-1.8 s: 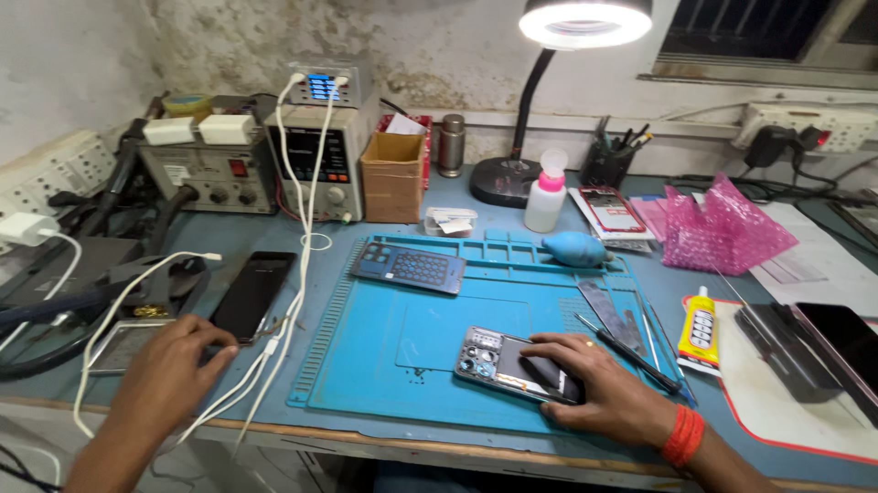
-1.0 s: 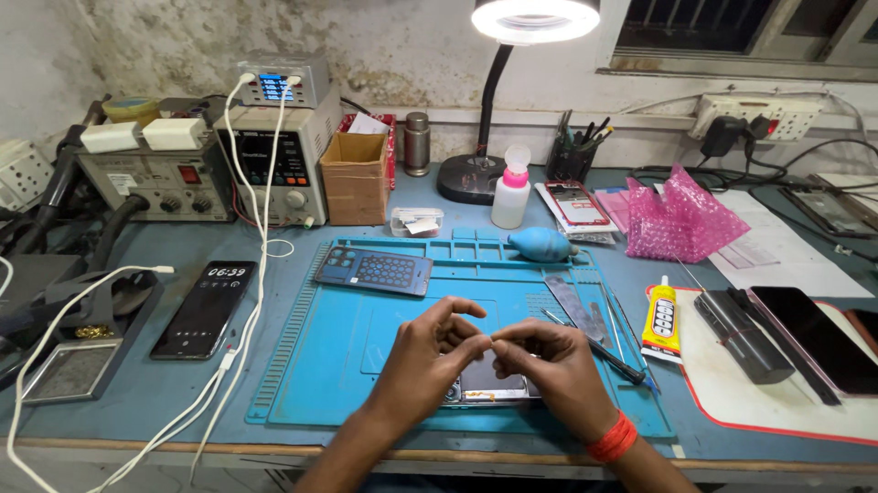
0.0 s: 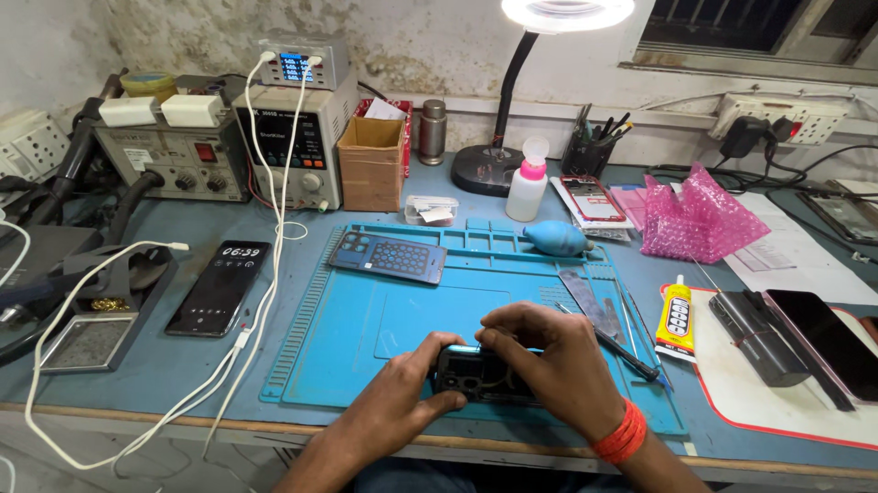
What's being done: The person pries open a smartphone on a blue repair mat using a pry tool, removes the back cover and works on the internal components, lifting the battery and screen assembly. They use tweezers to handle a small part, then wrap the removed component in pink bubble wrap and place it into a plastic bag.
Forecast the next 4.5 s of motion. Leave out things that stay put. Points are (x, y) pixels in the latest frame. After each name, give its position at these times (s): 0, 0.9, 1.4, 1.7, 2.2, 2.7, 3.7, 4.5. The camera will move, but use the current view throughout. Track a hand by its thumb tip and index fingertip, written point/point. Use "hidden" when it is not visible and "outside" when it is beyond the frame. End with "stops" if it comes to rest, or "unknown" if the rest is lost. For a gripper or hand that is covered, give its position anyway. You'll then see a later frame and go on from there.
opened smartphone with exposed battery: (497, 375) (508, 375) (509, 371) (514, 364) (507, 366) (494, 374) (504, 366) (509, 361)
thin black adhesive strip: hidden hidden hidden hidden (473, 315) (447, 327) hidden (295, 261)
left hand: (465, 403)/(461, 347) (466, 403)/(461, 348) (466, 399)/(463, 320) (464, 392)/(451, 313) (464, 386)/(443, 328) (447, 323)/(455, 317) (299, 257)/(301, 251) (489, 399)/(493, 330)
right hand: (487, 337)/(488, 324) (464, 335)/(459, 324) (474, 316)/(472, 308) (499, 276)/(498, 269) (483, 307)/(481, 306) (456, 323)/(446, 320) (514, 351)/(507, 333) (507, 395)/(507, 323)

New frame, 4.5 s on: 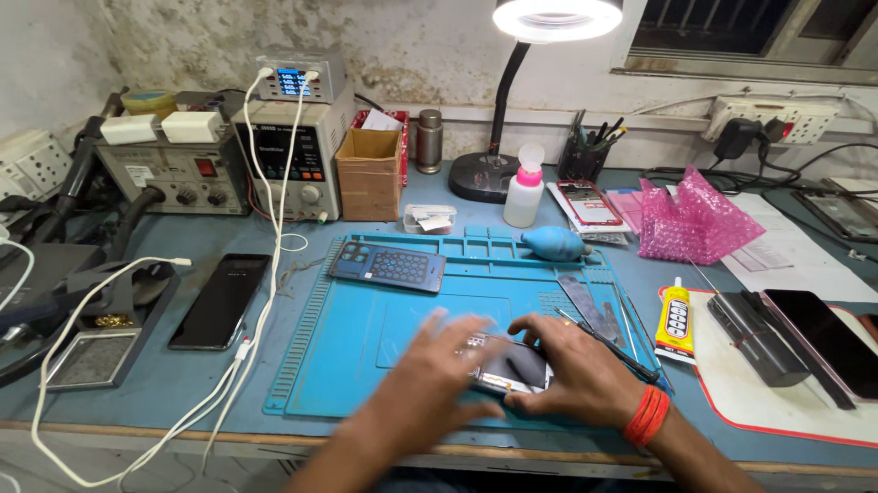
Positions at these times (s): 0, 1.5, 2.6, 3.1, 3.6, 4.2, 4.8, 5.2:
opened smartphone with exposed battery: (510, 367) (456, 311) (374, 315) (375, 323) (445, 334) (494, 308) stops
small SIM tray: hidden (500, 360) (480, 283) (477, 281) (477, 281) hidden hidden hidden
left hand: (492, 405)/(493, 336) (457, 303)/(463, 294) (340, 272)/(396, 297) (321, 276)/(352, 267) (429, 282)/(399, 253) (450, 455)/(422, 367) (410, 394)/(380, 319) (418, 437)/(385, 356)
right hand: (509, 401)/(508, 329) (510, 355)/(493, 344) (484, 281)/(485, 278) (495, 265)/(496, 261) (468, 383)/(454, 330) (519, 340)/(494, 316) stops

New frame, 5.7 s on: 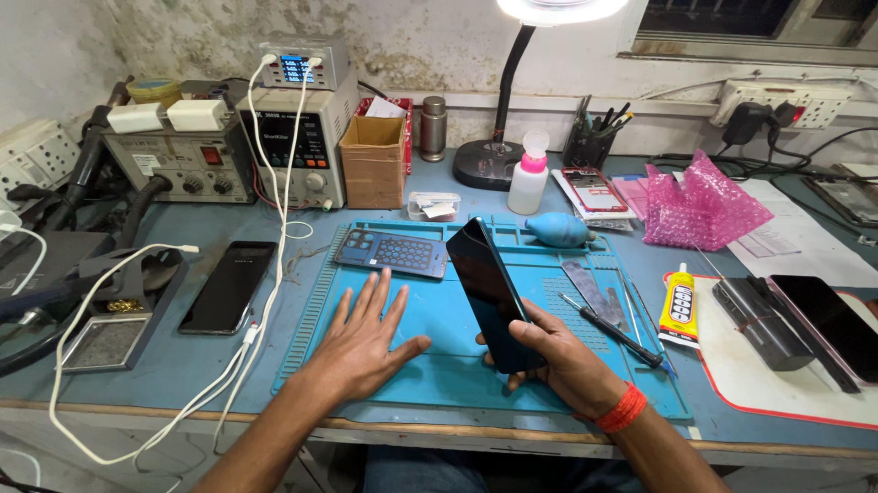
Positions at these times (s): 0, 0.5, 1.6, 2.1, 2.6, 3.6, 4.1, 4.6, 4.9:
opened smartphone with exposed battery: (494, 294) (469, 315) (472, 310) (491, 323) (496, 315) (511, 346) (519, 360) (529, 362) (531, 358)
left hand: (427, 341)/(402, 283) (483, 292)/(424, 237) (496, 299)/(432, 247) (501, 300)/(453, 251) (528, 330)/(484, 255) (552, 358)/(615, 312) (543, 377)/(598, 315) (498, 364)/(491, 327) (494, 364)/(456, 257)
right hand: (515, 323)/(489, 303) (503, 348)/(485, 335) (533, 363)/(532, 358) (525, 342)/(516, 323) (528, 287)/(511, 269) (603, 340)/(582, 325) (614, 370)/(603, 364) (547, 348)/(538, 340) (510, 336)/(499, 326)

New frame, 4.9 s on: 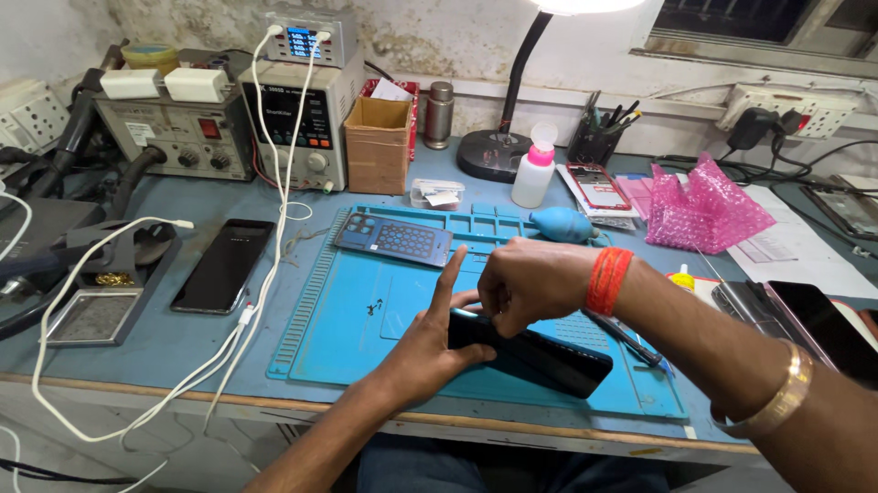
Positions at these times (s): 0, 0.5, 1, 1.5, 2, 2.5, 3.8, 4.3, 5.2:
opened smartphone with exposed battery: (530, 353) (532, 351) (527, 330) (494, 296) (534, 295) (535, 311) (515, 353) (509, 342) (495, 311)
left hand: (492, 358)/(459, 248) (493, 352)/(450, 243) (489, 314)/(451, 247) (519, 296)/(489, 217) (542, 325)/(557, 231) (525, 323)/(522, 266) (507, 369)/(500, 337) (504, 350)/(491, 322) (504, 304)/(490, 272)
right hand: (510, 330)/(499, 320) (486, 314)/(486, 314) (484, 290)/(473, 280) (527, 269)/(503, 240) (568, 291)/(555, 283) (606, 305)/(566, 272) (577, 357)/(563, 347) (566, 314)/(553, 289) (514, 391)/(509, 337)

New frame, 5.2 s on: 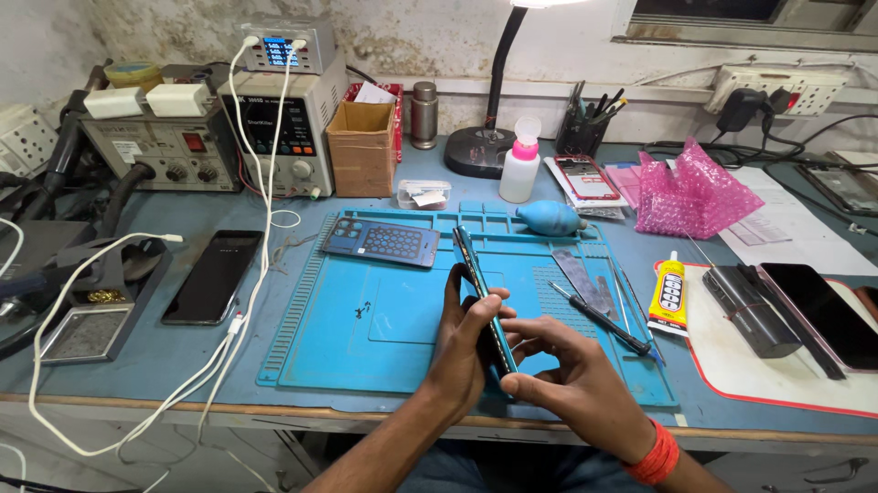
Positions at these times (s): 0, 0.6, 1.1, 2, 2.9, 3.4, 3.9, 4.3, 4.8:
opened smartphone with exposed battery: (484, 307) (486, 309) (491, 313) (488, 318) (482, 324) stops
phone midframe housing: hidden hidden hidden (504, 310) (506, 320) (511, 319) (517, 322) stops
left hand: (492, 300)/(479, 268) (494, 312)/(471, 264) (506, 318)/(470, 261) (501, 322)/(468, 259) (489, 331)/(477, 263) (488, 333)/(485, 270) (494, 333)/(488, 266) stops
right hand: (505, 385)/(500, 332) (515, 387)/(520, 372) (533, 390)/(511, 340) (538, 392)/(516, 316) (507, 338)/(498, 288) (495, 301)/(490, 282) (502, 302)/(489, 284) (502, 302)/(489, 283) (505, 294)/(496, 281)

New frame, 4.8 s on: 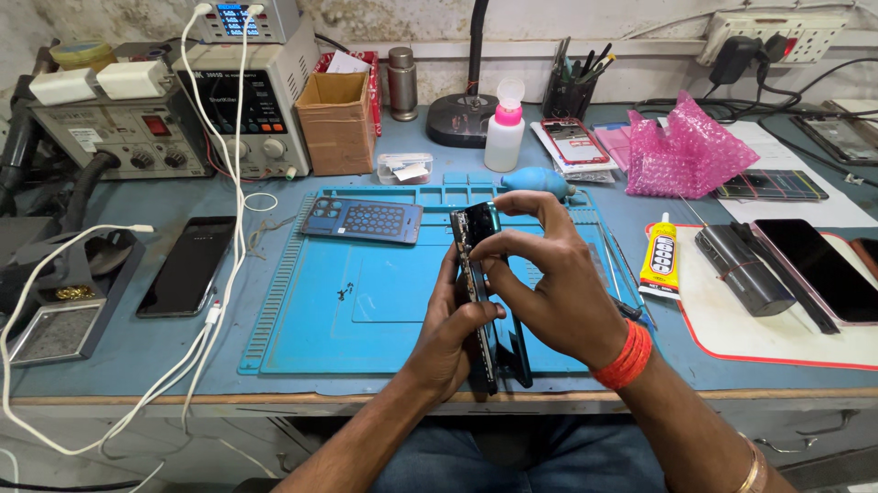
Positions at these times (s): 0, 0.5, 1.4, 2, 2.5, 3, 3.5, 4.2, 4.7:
opened smartphone with exposed battery: (475, 301) (472, 297) (463, 302) (473, 307) (473, 306) (482, 307) (483, 315) stops
phone midframe housing: (505, 294) (501, 290) (532, 245) (430, 192) (417, 205) stops
left hand: (485, 306)/(472, 237) (483, 297)/(466, 233) (452, 284)/(480, 261) (460, 287)/(479, 264) (459, 283)/(487, 266) (414, 261)/(501, 250) (426, 261)/(510, 268) (426, 265)/(507, 271) (449, 271)/(506, 273)
right hand: (490, 267)/(480, 254) (486, 273)/(484, 219) (574, 258)/(575, 242) (469, 173)/(466, 165) (462, 161)/(464, 145) (509, 315)/(502, 263) (487, 357)/(492, 321) (487, 357)/(494, 344) (508, 329)/(510, 317)

